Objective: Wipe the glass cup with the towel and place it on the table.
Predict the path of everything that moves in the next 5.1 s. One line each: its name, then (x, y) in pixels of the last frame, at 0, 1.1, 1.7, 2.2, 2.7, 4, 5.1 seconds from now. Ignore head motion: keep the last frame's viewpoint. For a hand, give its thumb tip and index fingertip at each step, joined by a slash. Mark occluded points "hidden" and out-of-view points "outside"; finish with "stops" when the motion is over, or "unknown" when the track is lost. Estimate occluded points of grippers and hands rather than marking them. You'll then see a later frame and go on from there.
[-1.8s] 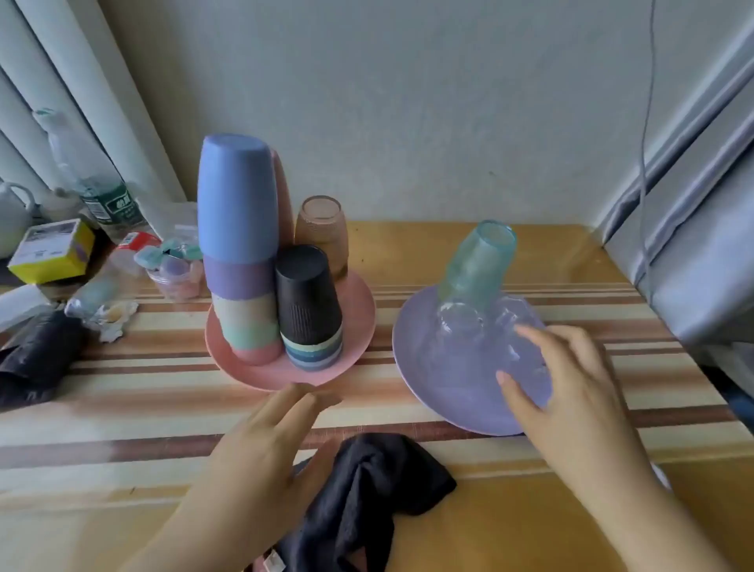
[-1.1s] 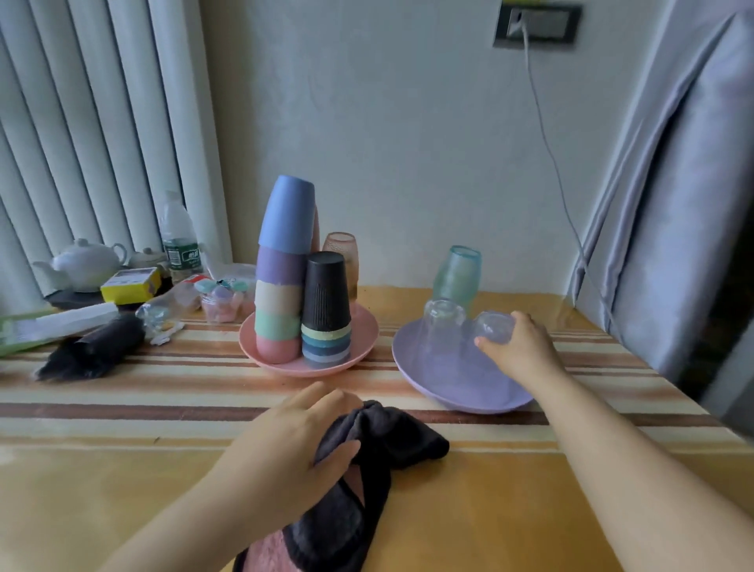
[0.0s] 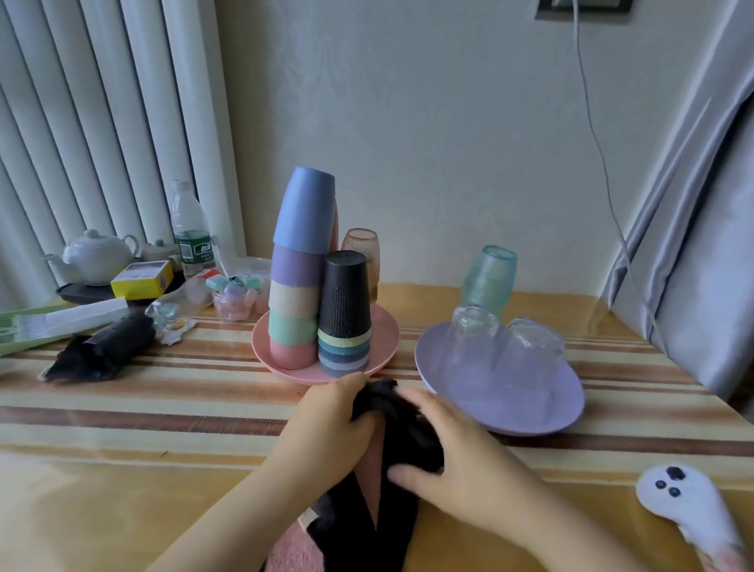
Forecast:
dark grey and pink towel: (371, 484) (458, 435) (376, 376) (361, 427) (363, 478) (381, 489) (362, 493)
tall textured clear glass: (469, 348) (467, 339) (323, 369) (345, 389) (357, 389) (378, 398) (354, 388)
left hand: (368, 404)/(373, 403) (482, 353)/(456, 318) (340, 366)/(327, 329) (352, 381)/(347, 348) (376, 407)/(339, 368) (373, 433)/(384, 381) (345, 410)/(366, 379)
right hand: (386, 469)/(384, 383) (480, 415)/(482, 380) (373, 291)/(379, 308) (360, 365)/(367, 332) (370, 377)/(374, 340) (410, 368)/(371, 372) (393, 374)/(364, 356)

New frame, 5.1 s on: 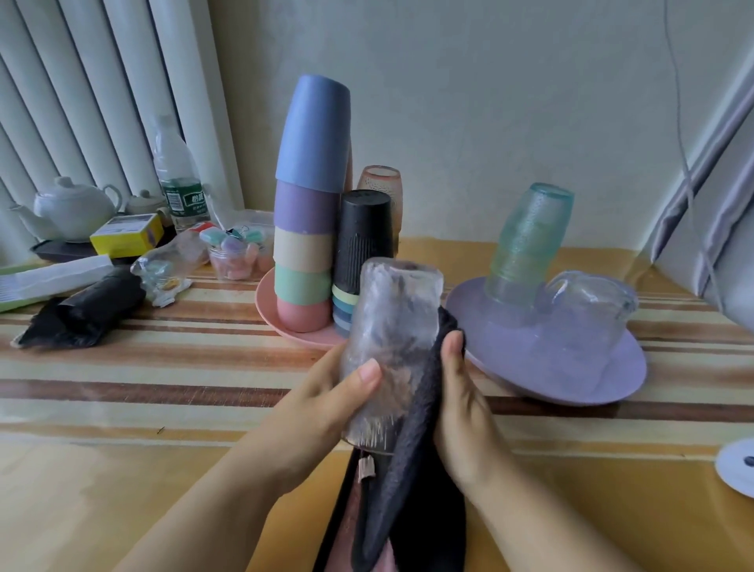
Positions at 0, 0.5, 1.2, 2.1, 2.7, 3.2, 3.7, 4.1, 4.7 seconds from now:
dark grey and pink towel: (406, 484) (399, 467) (415, 475) (410, 462) (395, 471) (398, 471) (388, 470) (383, 466) (402, 471)
tall textured clear glass: (391, 354) (387, 333) (415, 367) (400, 353) (375, 323) (388, 352) (364, 340) (369, 332) (372, 341)
left hand: (391, 385)/(402, 343) (370, 338)/(389, 321) (391, 362)/(427, 366) (410, 371)/(406, 325) (353, 335)/(372, 319) (398, 358)/(401, 325) (352, 330)/(380, 309) (352, 332)/(378, 327) (362, 336)/(382, 318)
right hand: (444, 336)/(395, 315) (409, 341)/(427, 290) (469, 322)/(413, 306) (439, 321)/(445, 287) (411, 347)/(411, 293) (422, 332)/(439, 285) (422, 351)/(399, 299) (383, 355)/(428, 289) (429, 348)/(398, 303)

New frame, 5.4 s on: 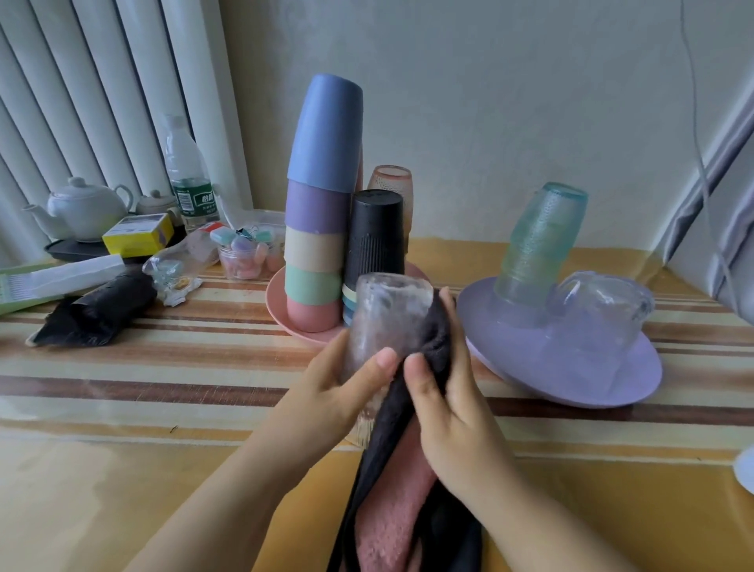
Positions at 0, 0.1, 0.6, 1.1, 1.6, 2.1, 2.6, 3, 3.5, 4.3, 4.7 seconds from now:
dark grey and pink towel: (401, 472) (412, 464) (374, 480) (392, 472) (377, 481) (388, 481) (393, 499) (389, 491) (383, 477) (408, 488) (424, 507)
tall textured clear glass: (385, 348) (401, 363) (361, 330) (385, 342) (359, 330) (372, 342) (338, 333) (224, 313) (223, 279) stops
left hand: (405, 346)/(406, 324) (416, 372)/(422, 337) (342, 304)/(374, 314) (400, 351)/(395, 325) (351, 320)/(368, 312) (399, 372)/(390, 322) (370, 370)/(337, 311) (262, 337)/(221, 283) (251, 293)/(220, 273) (387, 322)/(391, 307) (624, 347)/(575, 281)
right hand: (410, 351)/(440, 287) (450, 329)/(456, 286) (380, 373)/(412, 305) (413, 355)/(441, 289) (390, 361)/(404, 305) (398, 362)/(426, 292) (376, 385)/(375, 318) (378, 395)/(349, 345) (375, 397)/(346, 346) (444, 374)/(406, 324) (460, 385)/(462, 407)

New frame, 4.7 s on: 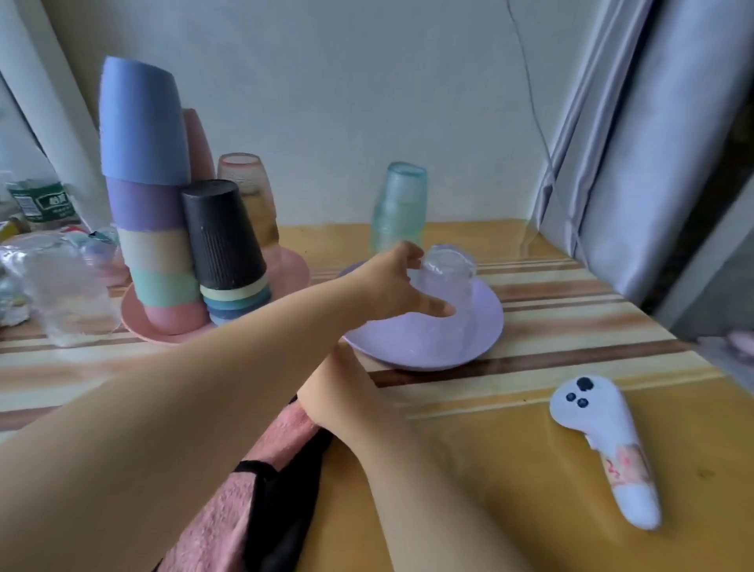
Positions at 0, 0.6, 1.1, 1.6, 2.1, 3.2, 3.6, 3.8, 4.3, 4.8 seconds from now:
dark grey and pink towel: (265, 489) (262, 457) (236, 436) (202, 473) (211, 473) (206, 477) (213, 479) (233, 466) (210, 463) (217, 463)
tall textured clear glass: (442, 301) (331, 238) (180, 349) (191, 363) (177, 331) (179, 336) (206, 336) (237, 367) (181, 316) (208, 342)
left hand: (453, 311)/(423, 255) (363, 251)/(346, 189) (189, 345)/(188, 290) (183, 340)/(208, 303) (133, 293)/(181, 286) (132, 311)/(194, 320) (223, 371)/(224, 321) (232, 402)/(247, 352) (158, 335)/(202, 315) (199, 367)/(212, 315)
right hand: (309, 367)/(309, 388) (300, 367)/(271, 325) (252, 320)/(258, 267) (202, 341)/(232, 278) (218, 341)/(235, 291) (181, 372)/(235, 294) (216, 340)/(246, 289) (276, 316)/(273, 284) (203, 362)/(225, 296) (216, 343)/(253, 278)

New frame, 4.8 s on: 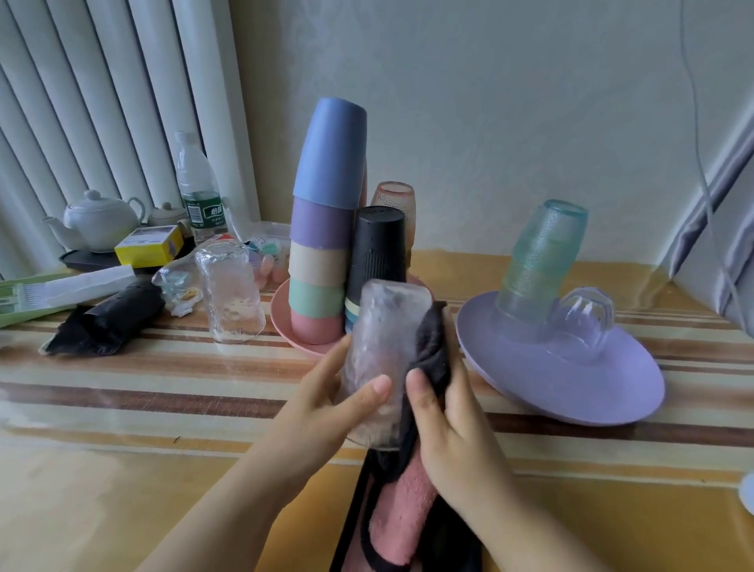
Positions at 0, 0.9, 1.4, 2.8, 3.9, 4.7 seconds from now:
dark grey and pink towel: (406, 489) (388, 473) (405, 487) (395, 470) (396, 478) (396, 484)
tall textured clear glass: (385, 362) (358, 350) (378, 367) (375, 334) (367, 334) (362, 338)
left hand: (387, 387)/(389, 337) (377, 370)/(380, 334) (378, 394)/(396, 357) (349, 335)/(371, 308) (361, 336)/(367, 322) (361, 353)/(379, 324)
right hand: (409, 367)/(435, 306) (380, 388)/(414, 311) (430, 366)/(406, 317) (399, 375)/(424, 313) (394, 380)/(424, 310) (408, 373)/(403, 323)

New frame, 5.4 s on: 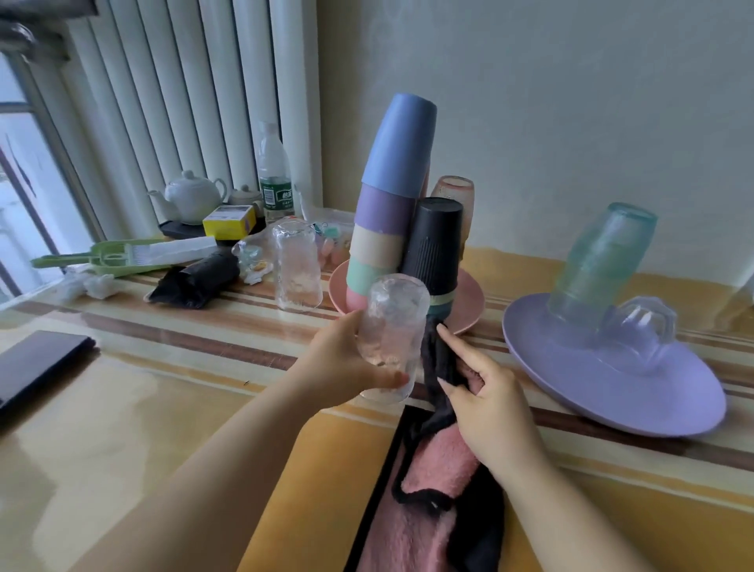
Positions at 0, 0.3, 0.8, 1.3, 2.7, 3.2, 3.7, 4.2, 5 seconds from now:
dark grey and pink towel: (430, 478) (433, 475) (431, 471) (432, 457) (479, 458) (465, 449) (453, 482) (458, 450) (468, 315)
tall textured clear glass: (391, 336) (303, 309) (283, 294) (242, 278) stops
small faceted clear glass: (636, 334) (636, 334) (636, 334) (636, 334) (647, 329) (645, 327) (468, 319) (413, 345) (380, 315)
left hand: (409, 378)/(390, 334) (324, 345)/(302, 299) (305, 317)/(275, 283) (268, 298)/(232, 274) (511, 381)/(517, 367) (498, 379)/(504, 359) (488, 381)/(465, 322) (445, 395)/(420, 330) (396, 334)/(373, 296)
right hand: (438, 383)/(433, 323) (437, 387)/(419, 343) (434, 386)/(413, 343) (430, 385)/(411, 338) (641, 327)/(680, 292) (609, 333)/(655, 300) (434, 339)/(460, 268) (495, 360)/(514, 363) (475, 291)/(465, 297)

